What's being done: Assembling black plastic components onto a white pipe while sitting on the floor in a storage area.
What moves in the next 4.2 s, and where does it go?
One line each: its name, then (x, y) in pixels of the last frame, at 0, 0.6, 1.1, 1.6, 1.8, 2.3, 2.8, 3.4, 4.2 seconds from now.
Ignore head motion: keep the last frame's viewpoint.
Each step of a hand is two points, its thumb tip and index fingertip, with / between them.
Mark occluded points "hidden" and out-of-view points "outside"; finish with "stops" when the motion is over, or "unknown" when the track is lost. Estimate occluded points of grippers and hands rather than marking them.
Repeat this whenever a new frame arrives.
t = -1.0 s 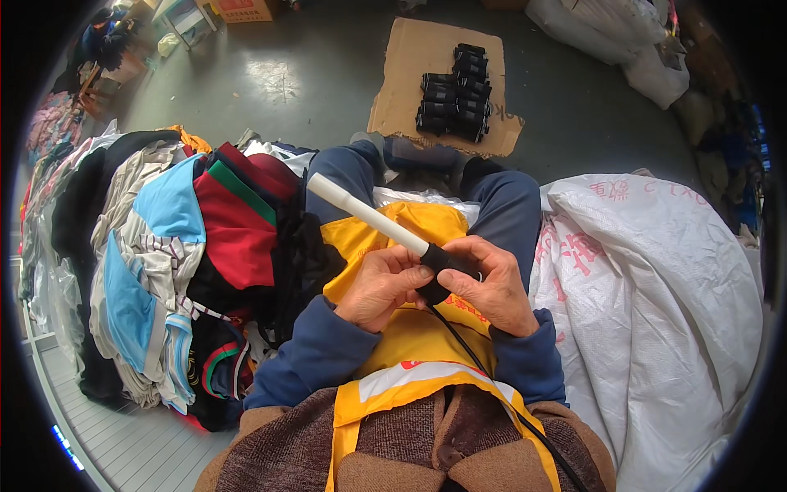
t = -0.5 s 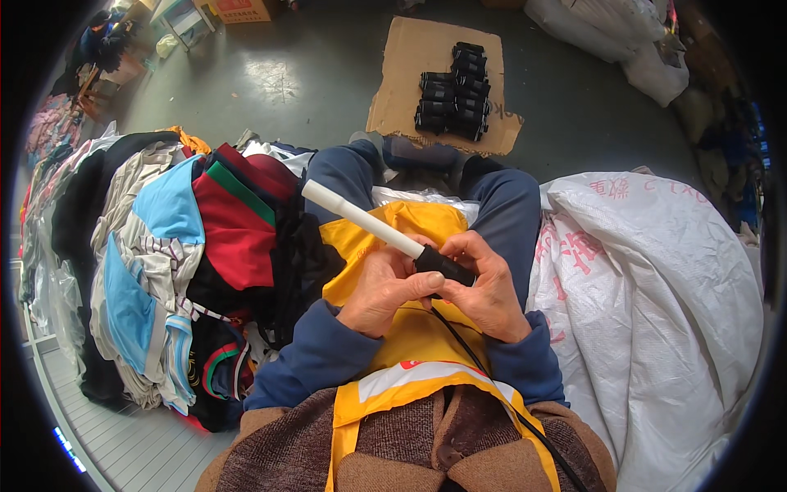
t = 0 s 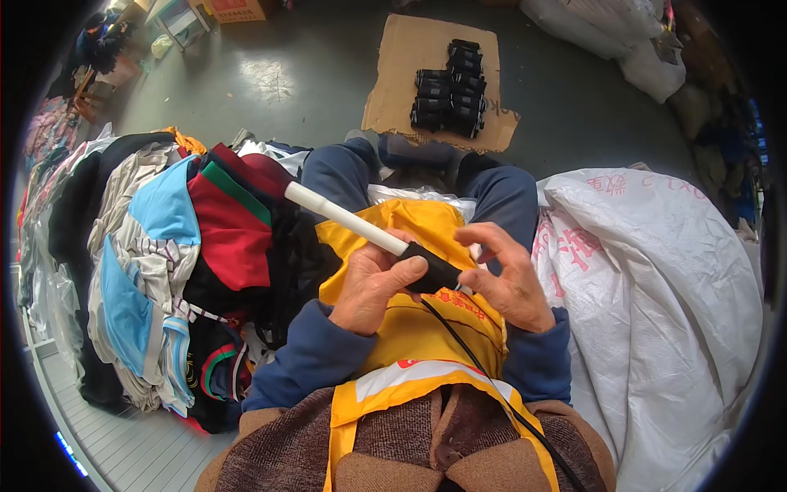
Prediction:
white pipe with black wrapped end: (375, 235) (380, 229) (383, 230) (390, 226) (389, 229) (383, 243) (387, 246) (394, 240) (390, 251)
left hand: (419, 259)/(414, 243) (425, 269)/(423, 239) (429, 273)/(425, 246) (422, 262)/(425, 257) (431, 271)/(430, 253) (430, 277)/(426, 253) (425, 278)/(424, 266) (421, 272)/(424, 262) (430, 277)/(428, 258)
right hand: (451, 284)/(460, 242) (432, 281)/(433, 246) (441, 278)/(440, 257) (438, 279)/(443, 254) (437, 277)/(445, 252) (451, 278)/(452, 248) (440, 292)/(439, 262) (436, 284)/(441, 259) (440, 293)/(446, 264)

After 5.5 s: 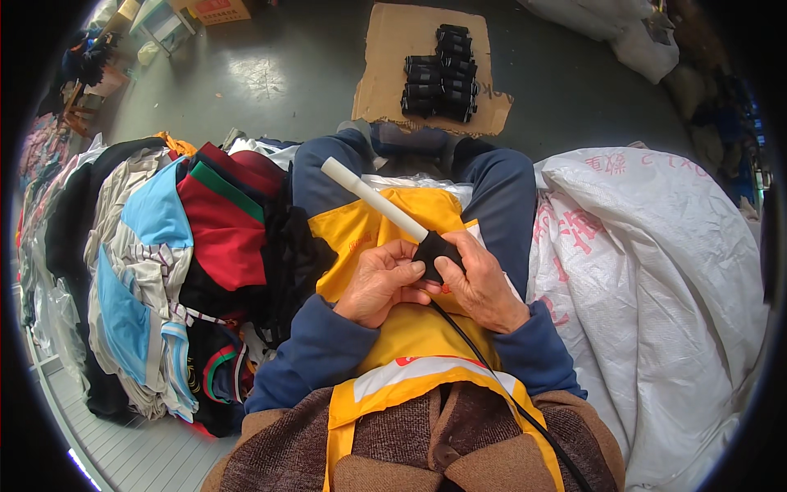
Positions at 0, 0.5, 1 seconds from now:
white pipe with black wrapped end: (393, 214) (386, 232) (387, 236)
right hand: (444, 257)/(446, 240) (432, 272)/(445, 249) (442, 266)/(451, 232)

